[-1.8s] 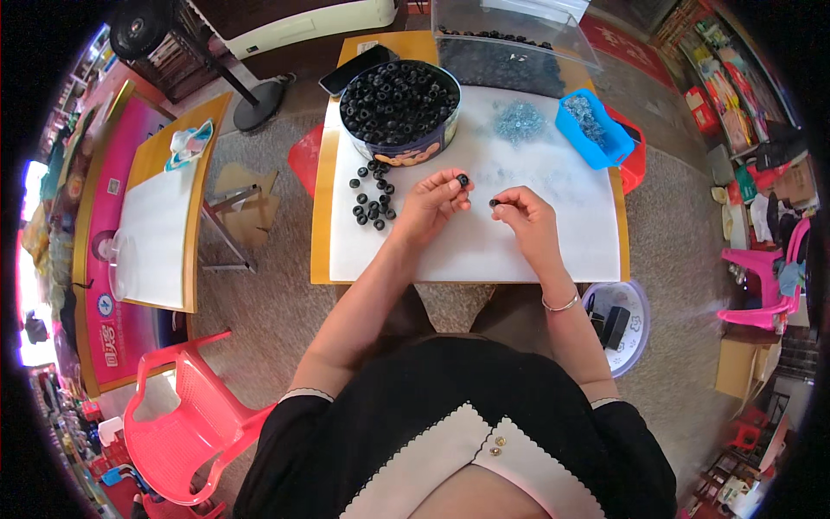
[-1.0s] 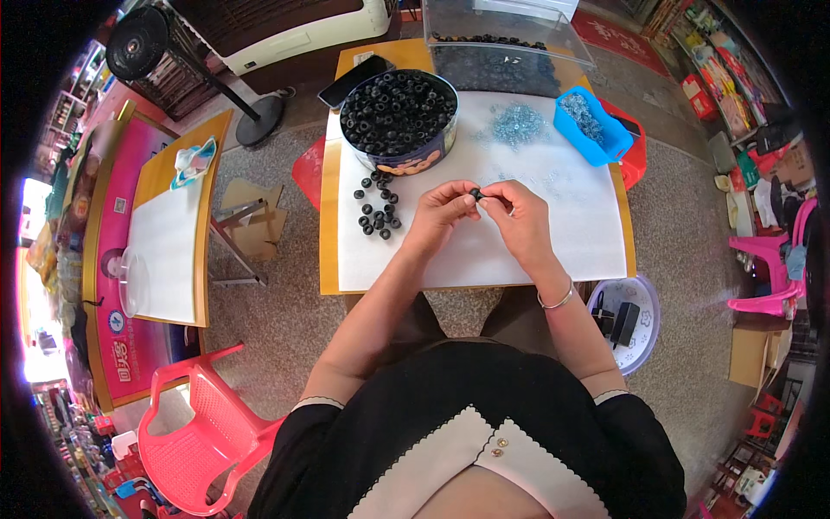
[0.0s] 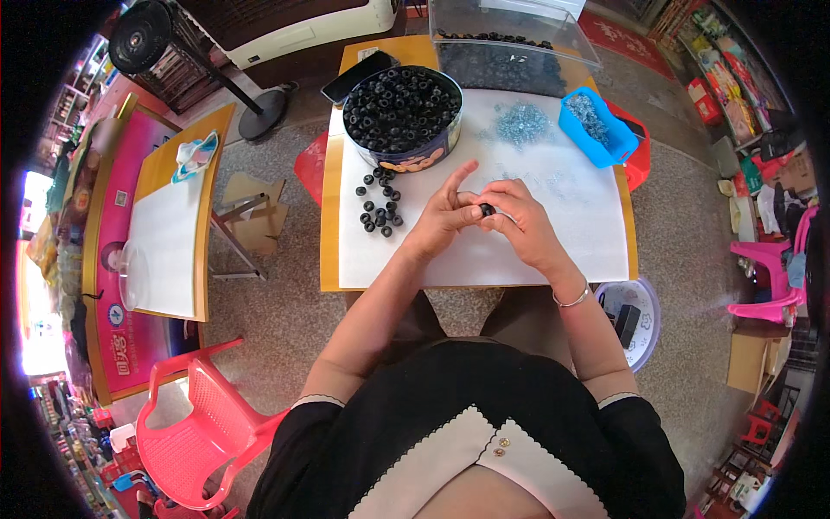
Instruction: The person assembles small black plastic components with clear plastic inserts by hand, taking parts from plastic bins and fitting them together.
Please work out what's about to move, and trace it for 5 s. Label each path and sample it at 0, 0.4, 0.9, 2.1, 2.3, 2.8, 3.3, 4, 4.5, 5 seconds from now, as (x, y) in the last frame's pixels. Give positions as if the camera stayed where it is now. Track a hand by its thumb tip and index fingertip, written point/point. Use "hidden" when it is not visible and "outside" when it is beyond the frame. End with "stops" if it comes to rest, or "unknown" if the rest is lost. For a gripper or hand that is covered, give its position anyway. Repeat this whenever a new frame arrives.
black plastic wheel-shaped part: hidden hidden hidden hidden hidden hidden hidden (476, 184) (459, 177) (470, 191)
left hand: (481, 210)/(475, 166) (479, 208)/(482, 172) (475, 205)/(478, 174) (463, 186)/(482, 173) (461, 187)/(482, 177) (464, 184)/(484, 175) (467, 180)/(487, 173) (463, 180)/(473, 173) (453, 177)/(466, 168) (461, 188)/(472, 180)
right hand: (491, 219)/(482, 202) (489, 212)/(482, 198) (482, 215)/(478, 198) (502, 81)/(503, 60) (477, 24)/(482, 16) (441, 90)/(439, 92) (422, 138)/(418, 129) (478, 188)/(476, 175) (541, 200)/(542, 194) (517, 203)/(521, 196)

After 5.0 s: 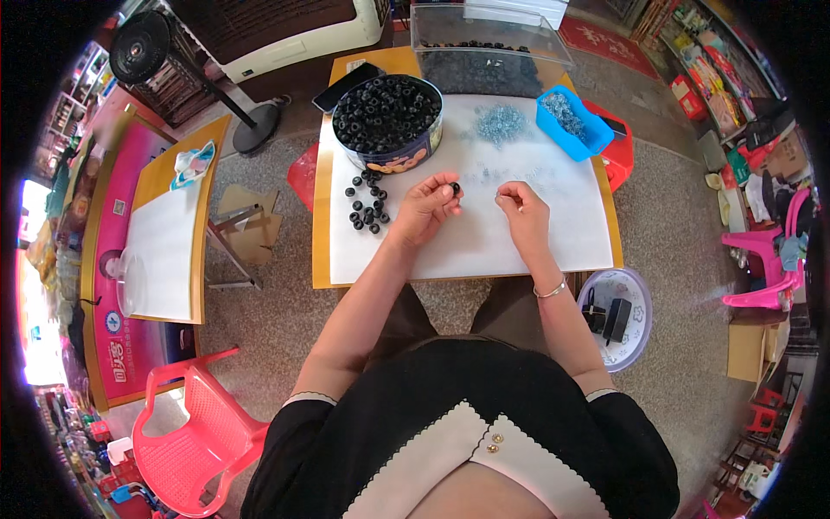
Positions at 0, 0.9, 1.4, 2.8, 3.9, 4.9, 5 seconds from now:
black plastic wheel-shaped part: (454, 188) (467, 192) (463, 183) (472, 180) (472, 180) (448, 174) (450, 174)
left hand: (446, 185)/(456, 177) (462, 191)/(466, 184) (456, 186)/(463, 176) (467, 183)/(475, 175) (467, 182)/(475, 175) (442, 174)/(448, 169) (443, 175)/(449, 170)
right hand: (500, 198)/(503, 192) (476, 195)/(477, 188) (466, 144)/(466, 139) (421, 120)/(424, 118) (420, 134)/(413, 128) (508, 213)/(506, 203) (510, 210)/(505, 197)

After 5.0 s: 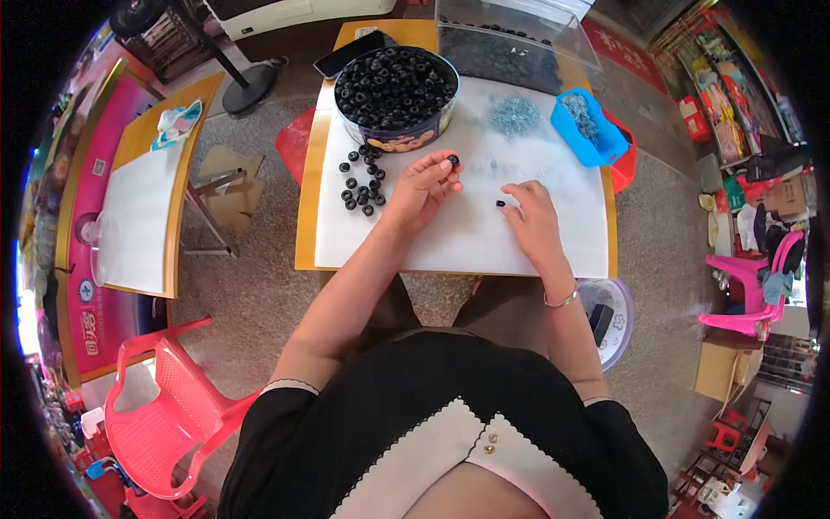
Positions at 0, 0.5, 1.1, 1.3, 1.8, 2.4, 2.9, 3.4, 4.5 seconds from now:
black plastic wheel-shaped part: (454, 161) (459, 169) (468, 172) (468, 174) (477, 189) (469, 184) (467, 184) (458, 172) hidden
left hand: (447, 162)/(454, 157) (453, 170)/(462, 162) (462, 176)/(468, 165) (462, 179)/(469, 166) (472, 192)/(460, 143) (462, 182)/(462, 148) (460, 181)/(463, 151) (451, 168)/(457, 144) (451, 168)/(469, 159)
right hand: (512, 207)/(509, 193) (495, 186)/(493, 172) (477, 180)/(482, 172) (477, 182)/(479, 176) (484, 201)/(470, 180) (474, 192)/(464, 175) (467, 193)/(461, 175) (460, 180)/(454, 168) (457, 37)/(457, 30)

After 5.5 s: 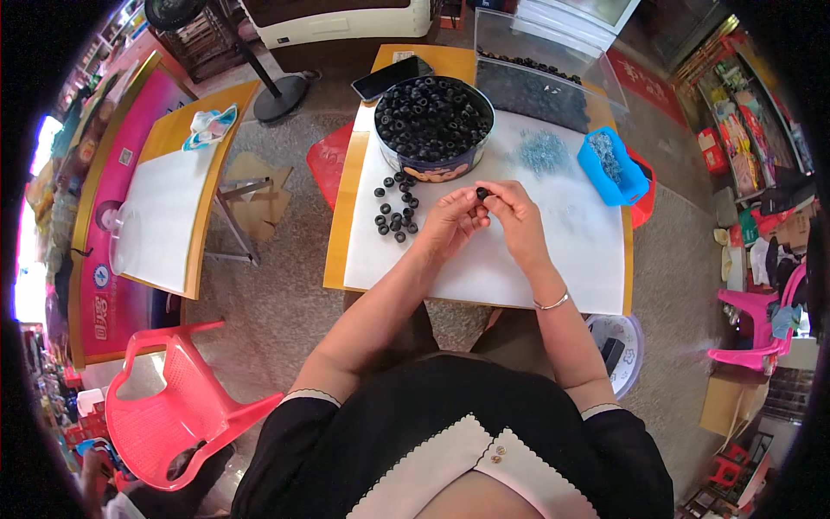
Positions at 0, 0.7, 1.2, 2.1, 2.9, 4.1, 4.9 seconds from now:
black plastic wheel-shaped part: (482, 193) (482, 202) (480, 198) hidden (497, 214) (503, 212) (504, 212)
right hand: (491, 202)/(482, 186) (516, 216)/(521, 200) (536, 216)/(540, 213) (539, 222)/(540, 217) (509, 222)/(511, 214) (473, 134)/(471, 133) (449, 124)/(449, 119)

